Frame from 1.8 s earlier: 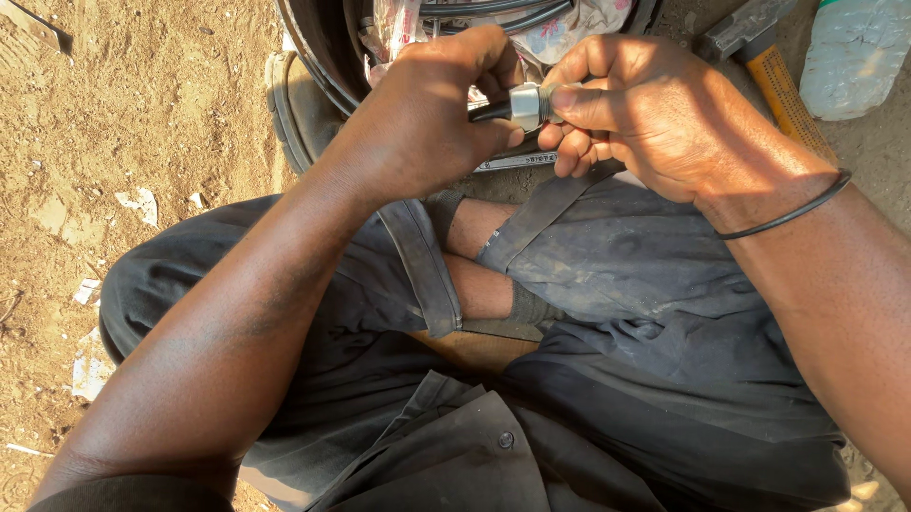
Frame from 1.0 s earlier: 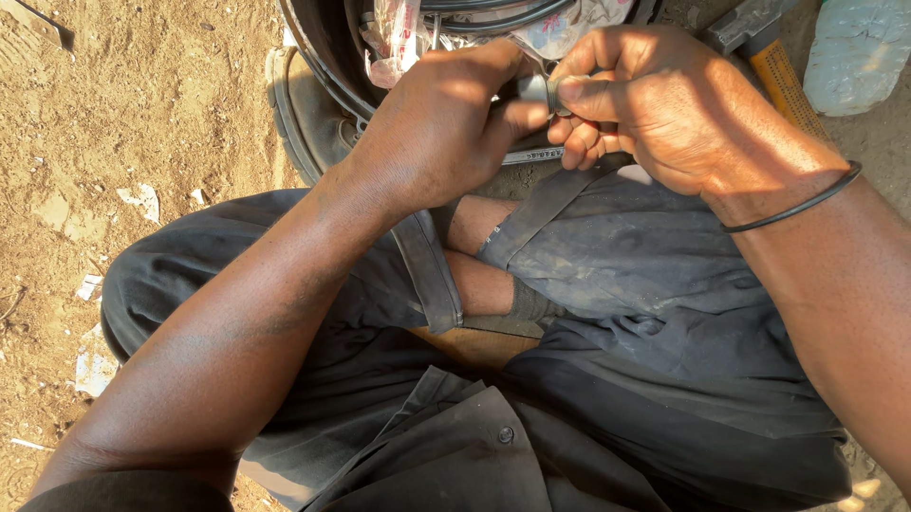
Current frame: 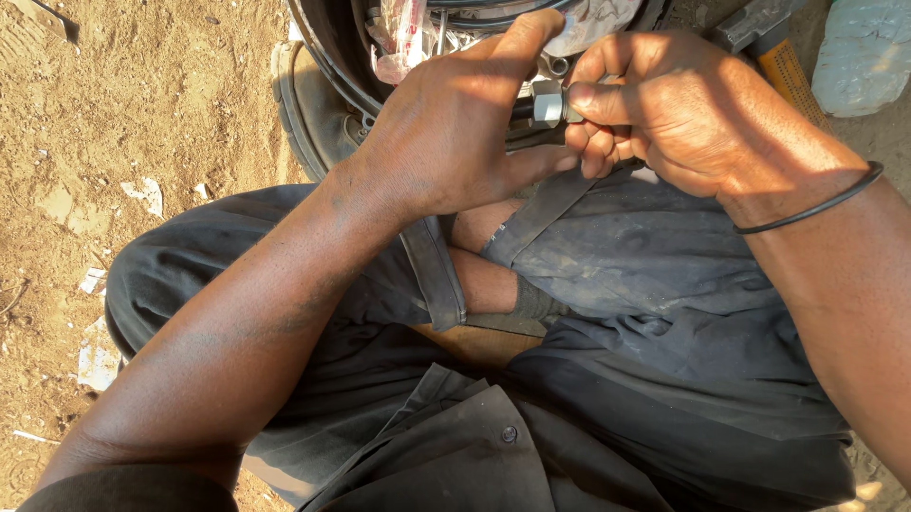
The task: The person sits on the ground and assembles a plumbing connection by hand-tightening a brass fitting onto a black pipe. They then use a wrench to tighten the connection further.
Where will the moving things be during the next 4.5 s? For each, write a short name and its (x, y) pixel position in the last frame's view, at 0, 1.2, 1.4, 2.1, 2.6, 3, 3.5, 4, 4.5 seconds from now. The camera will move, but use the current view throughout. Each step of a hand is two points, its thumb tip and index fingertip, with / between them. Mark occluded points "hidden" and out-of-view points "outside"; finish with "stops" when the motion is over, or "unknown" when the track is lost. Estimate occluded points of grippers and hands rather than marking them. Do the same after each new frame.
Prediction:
black hose with steel and brass fittings: (532, 105) (541, 115) (545, 114) (546, 118) (550, 115) (551, 121) (553, 122) (537, 94) (547, 111)
left hand: (551, 147)/(534, 68) (554, 152)/(536, 71) (558, 145)/(531, 92) (552, 141)/(534, 96) (561, 144)/(546, 81) (566, 151)/(535, 96) (567, 158)/(539, 95) (561, 122)/(534, 89) (557, 141)/(544, 114)
right hand: (578, 96)/(573, 107) (575, 96)/(582, 120) (573, 99)/(581, 121) (577, 95)/(589, 124) (577, 96)/(588, 124) (577, 99)/(587, 129) (577, 95)/(594, 128) (570, 101)/(561, 77) (574, 114)/(574, 107)

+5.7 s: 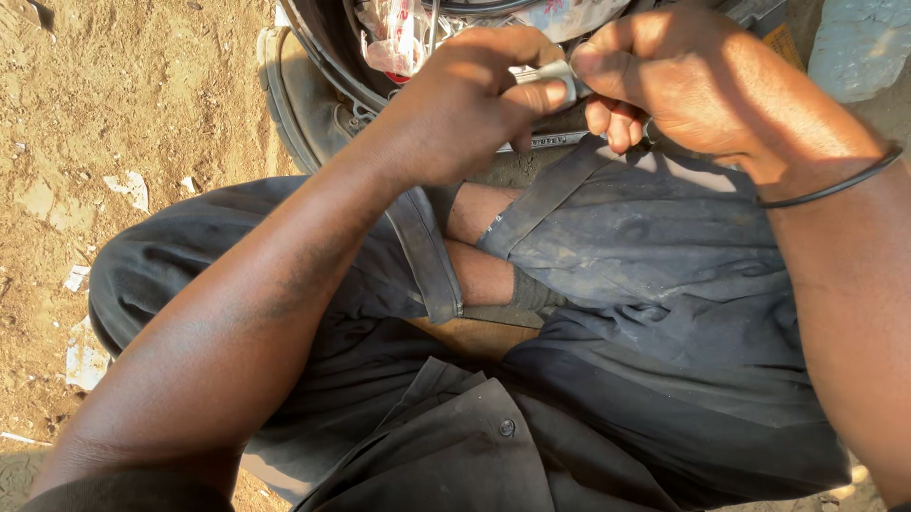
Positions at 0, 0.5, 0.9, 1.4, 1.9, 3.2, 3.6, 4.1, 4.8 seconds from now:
black hose with steel and brass fittings: (541, 82) (509, 69) (476, 33) outside outside outside outside outside outside
steel ring spanner: (548, 141) (518, 146) (516, 158) (665, 14) outside (636, 42) (635, 46) (638, 45) (672, 36)
left hand: (563, 86)/(562, 82) (524, 57)/(535, 46) (488, 15)/(500, 13) outside outside outside outside (600, 0)/outside outside
right hand: (591, 74)/(597, 109) (576, 154)/(592, 146) (579, 159)/(583, 149) (655, 67)/(666, 60) (655, 70)/(654, 68) (609, 124)/(629, 110) (611, 125)/(633, 115) (610, 118)/(632, 100) (647, 19)/outside

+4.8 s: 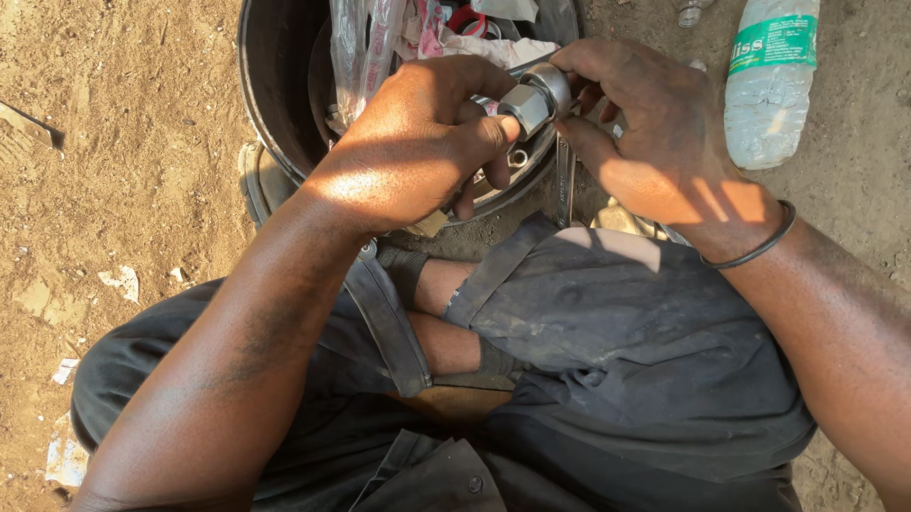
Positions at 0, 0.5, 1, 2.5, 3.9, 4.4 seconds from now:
black hose with steel and brass fittings: (510, 122) (483, 161) (483, 158) (474, 168) (446, 118) (467, 86)
steel ring spanner: (564, 156) (560, 165) (561, 156) (557, 185) (546, 158) (557, 144)
large open-ended wrench: (663, 232) (663, 232) (648, 199) (623, 178) (566, 158) (564, 140)
left hand: (516, 127)/(513, 83) (509, 141)/(541, 74) (506, 115)/(529, 71) (499, 81)/(544, 98) (509, 38)/(542, 40) (527, 10)/(545, 24)
right hand: (559, 128)/(556, 67) (573, 143)/(584, 65) (651, 226)/(654, 192) (619, 180)/(610, 146) (566, 188)/(585, 205) (547, 160)/(571, 170)

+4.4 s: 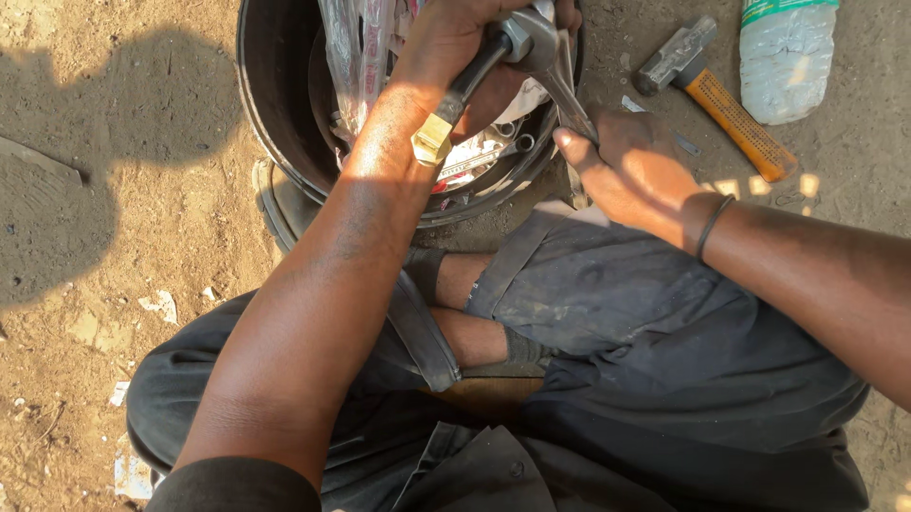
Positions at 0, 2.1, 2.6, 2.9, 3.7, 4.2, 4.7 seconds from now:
black hose with steel and brass fittings: (475, 74) (481, 92) (494, 73) (576, 43) (572, 10) outside outside
steel ring spanner: (572, 121) (570, 131) (579, 111) (617, 106) (645, 70) (657, 65) (639, 47)
large open-ended wrench: (578, 117) (580, 151) (585, 148) (719, 107) (792, 52) (749, 47) (653, 39)
left hand: outside outside/(539, 12) outside/(566, 17) outside outside outside outside
right hand: (563, 139)/(588, 147) (605, 226)/(601, 211) (594, 205)/(601, 186) (746, 176)/(766, 170) (867, 101)/(851, 74) (797, 76)/(788, 72) (669, 97)/(676, 76)

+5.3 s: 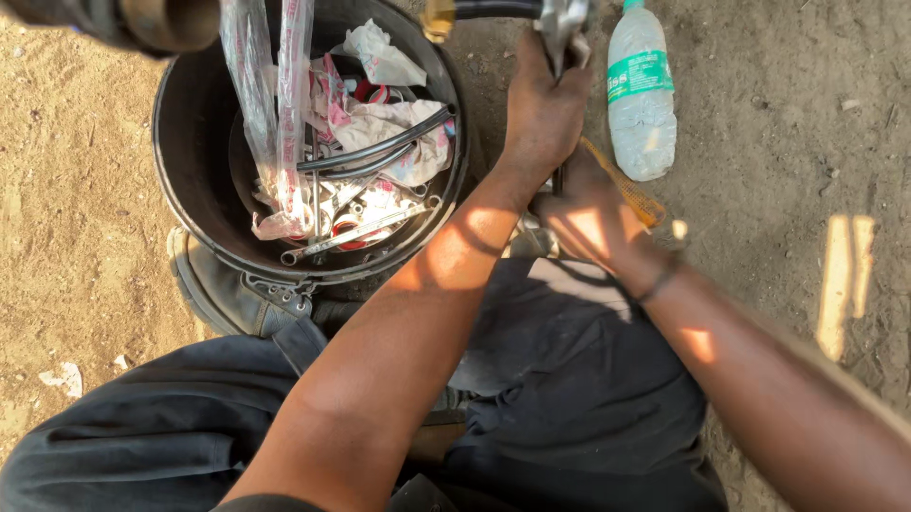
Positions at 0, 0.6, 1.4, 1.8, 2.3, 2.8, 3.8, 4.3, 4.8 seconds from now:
black hose with steel and brass fittings: (498, 10) (580, 13) (598, 18) (667, 18) (644, 31) (603, 23) hidden hidden hidden
steel ring spanner: (559, 128) (633, 100) (634, 116) (634, 124) (623, 132) hidden hidden (631, 128) (638, 124)
large open-ended wrench: (561, 43) (631, 60) (646, 70) (587, 167) (610, 141) (610, 173) (652, 45) (624, 101) (617, 103)
left hand: (576, 65)/(568, 45) (605, 102)/(601, 51) (626, 103)/(611, 86) (573, 219)/(561, 206) (602, 200)/(588, 195) (652, 107)/(661, 144) (639, 110)/(630, 95) (596, 169)/(588, 161) (594, 164)/(590, 135)
right hand: (550, 181)/(556, 148) outside/(643, 11) outside/(662, 13) outside/(679, 9) outside/(667, 22) outside/(660, 42) outside/(649, 23) (689, 3)/(673, 47) (690, 13)/(656, 39)

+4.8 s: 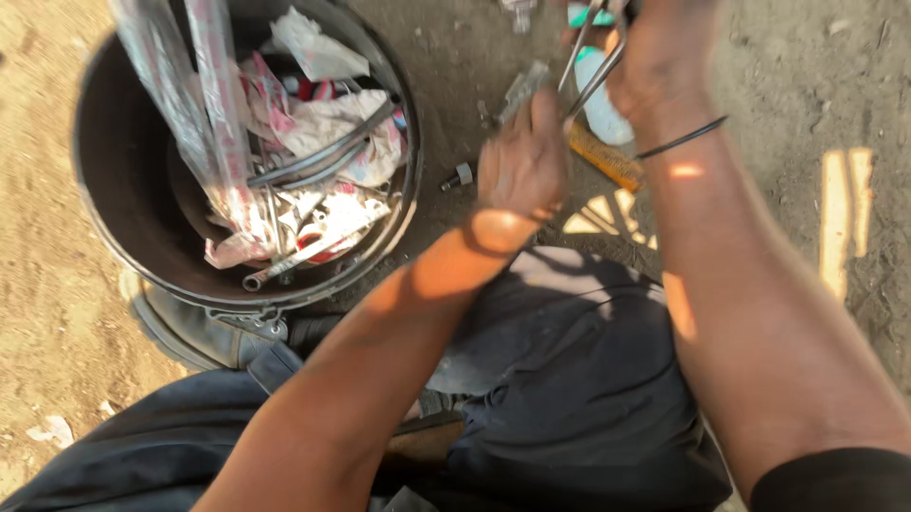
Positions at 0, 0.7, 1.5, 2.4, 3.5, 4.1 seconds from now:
steel ring spanner: (598, 78) (582, 98) hidden hidden (559, 133) (576, 121)
large open-ended wrench: (575, 57) (566, 57) (586, 23) (584, 37) (513, 127) (576, 60)
left hand: (560, 127)/(552, 96) (530, 141)/(523, 135) (557, 129)/(559, 106) (577, 142)/(570, 117) (498, 201)/(489, 147) (545, 170)/(543, 150)
right hand: outside outside outside/(603, 16) outside/(596, 16) outside outside/(602, 15)

